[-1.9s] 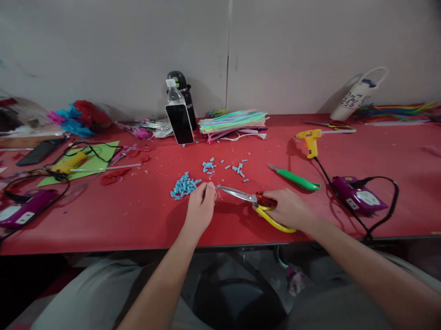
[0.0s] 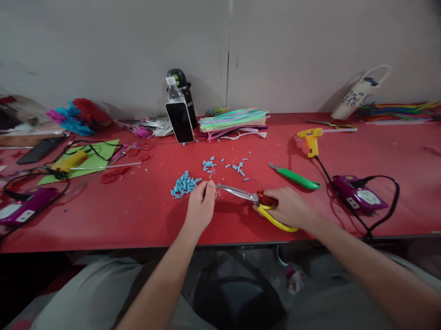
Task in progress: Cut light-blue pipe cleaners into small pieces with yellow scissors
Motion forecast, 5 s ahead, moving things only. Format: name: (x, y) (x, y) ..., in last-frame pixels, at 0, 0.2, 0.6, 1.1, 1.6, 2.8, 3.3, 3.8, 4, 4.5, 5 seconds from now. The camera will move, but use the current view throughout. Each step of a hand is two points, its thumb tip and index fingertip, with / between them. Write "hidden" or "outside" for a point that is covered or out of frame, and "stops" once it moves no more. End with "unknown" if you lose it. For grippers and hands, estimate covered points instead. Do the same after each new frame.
yellow and red handled scissors: (257, 199) (257, 198) (257, 199) (258, 198) (258, 198) (257, 199) (257, 198) (256, 199) (256, 198) (257, 200) (273, 177)
short light-blue pipe cleaner piece: hidden hidden (217, 185) (217, 184) (216, 185) (218, 185) (218, 185) (201, 180) hidden hidden hidden
right hand: (260, 207)/(270, 208) (260, 205)/(269, 207) (260, 207)/(269, 208) (260, 207)/(270, 208) (259, 206)/(270, 208) (260, 205)/(269, 208) (260, 204)/(269, 207) (260, 206)/(268, 208) (259, 205)/(268, 207) (259, 206)/(268, 208) (272, 183)/(283, 188)

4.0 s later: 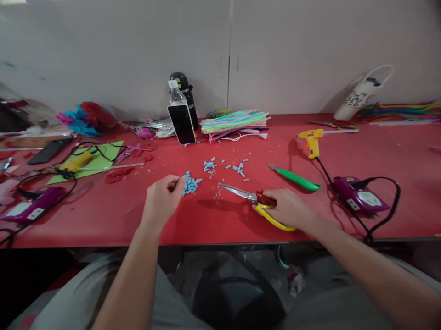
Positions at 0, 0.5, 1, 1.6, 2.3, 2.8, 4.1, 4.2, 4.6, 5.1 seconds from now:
yellow and red handled scissors: (256, 199) (256, 200) (272, 178) (275, 176) (263, 193) (259, 199) stops
short light-blue pipe cleaner piece: hidden hidden hidden hidden (212, 189) (215, 193) (214, 190) (213, 191) (179, 183) (135, 191)
left hand: (184, 180)/(179, 190) (177, 179)/(173, 192) (234, 184)/(236, 185) (240, 175)/(242, 174) (210, 192)/(211, 192) (211, 195)/(212, 198) (209, 190)/(207, 201) (209, 190)/(208, 201) (186, 186)/(185, 196) (143, 198)/(137, 200)
right hand: (258, 206)/(267, 208) (258, 207)/(267, 209) (271, 184)/(282, 190) (274, 184)/(282, 188) (262, 201)/(275, 204) (260, 205)/(269, 206) (262, 208)/(271, 208) stops

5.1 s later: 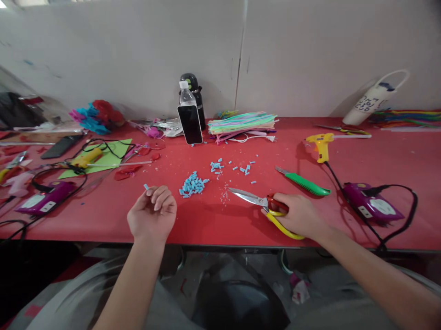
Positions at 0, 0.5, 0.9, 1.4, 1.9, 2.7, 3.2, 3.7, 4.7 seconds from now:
yellow and red handled scissors: (267, 204) (267, 204) (259, 191) (252, 189) (262, 186) (268, 204) (264, 206) stops
short light-blue pipe cleaner piece: (146, 187) (159, 188) (161, 175) (195, 168) (195, 171) (224, 195) (224, 196) (224, 195) (218, 190)
left hand: (153, 195)/(147, 197) (165, 194)/(160, 198) (170, 183)/(164, 187) (202, 173)/(198, 180) (197, 174)/(197, 183) (219, 195)/(215, 208) (219, 197)/(217, 208) (219, 196)/(217, 209) (214, 189)/(215, 202)
right hand: (269, 211)/(280, 211) (270, 210)/(279, 211) (251, 208)/(263, 209) (232, 218)/(246, 209) (241, 204)/(255, 202) (268, 211)/(279, 209) (266, 212)/(278, 211) (266, 213)/(277, 211) (263, 214)/(279, 214)

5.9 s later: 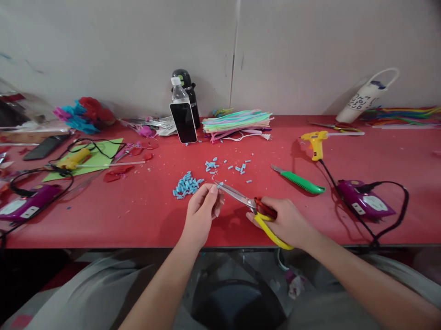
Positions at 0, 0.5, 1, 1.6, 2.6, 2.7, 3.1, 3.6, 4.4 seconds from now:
yellow and red handled scissors: (254, 207) (255, 206) (254, 204) (268, 203) (257, 206) stops
left hand: (216, 188)/(220, 197) (217, 187)/(220, 199) (218, 183)/(222, 193) (215, 190)/(215, 205) (214, 188)/(211, 203) (214, 189)/(211, 204) (215, 188)/(213, 203) stops
right hand: (251, 216)/(269, 219) (257, 213)/(268, 214) (257, 209)/(267, 213) (262, 215)/(276, 213) (255, 215)/(272, 213) stops

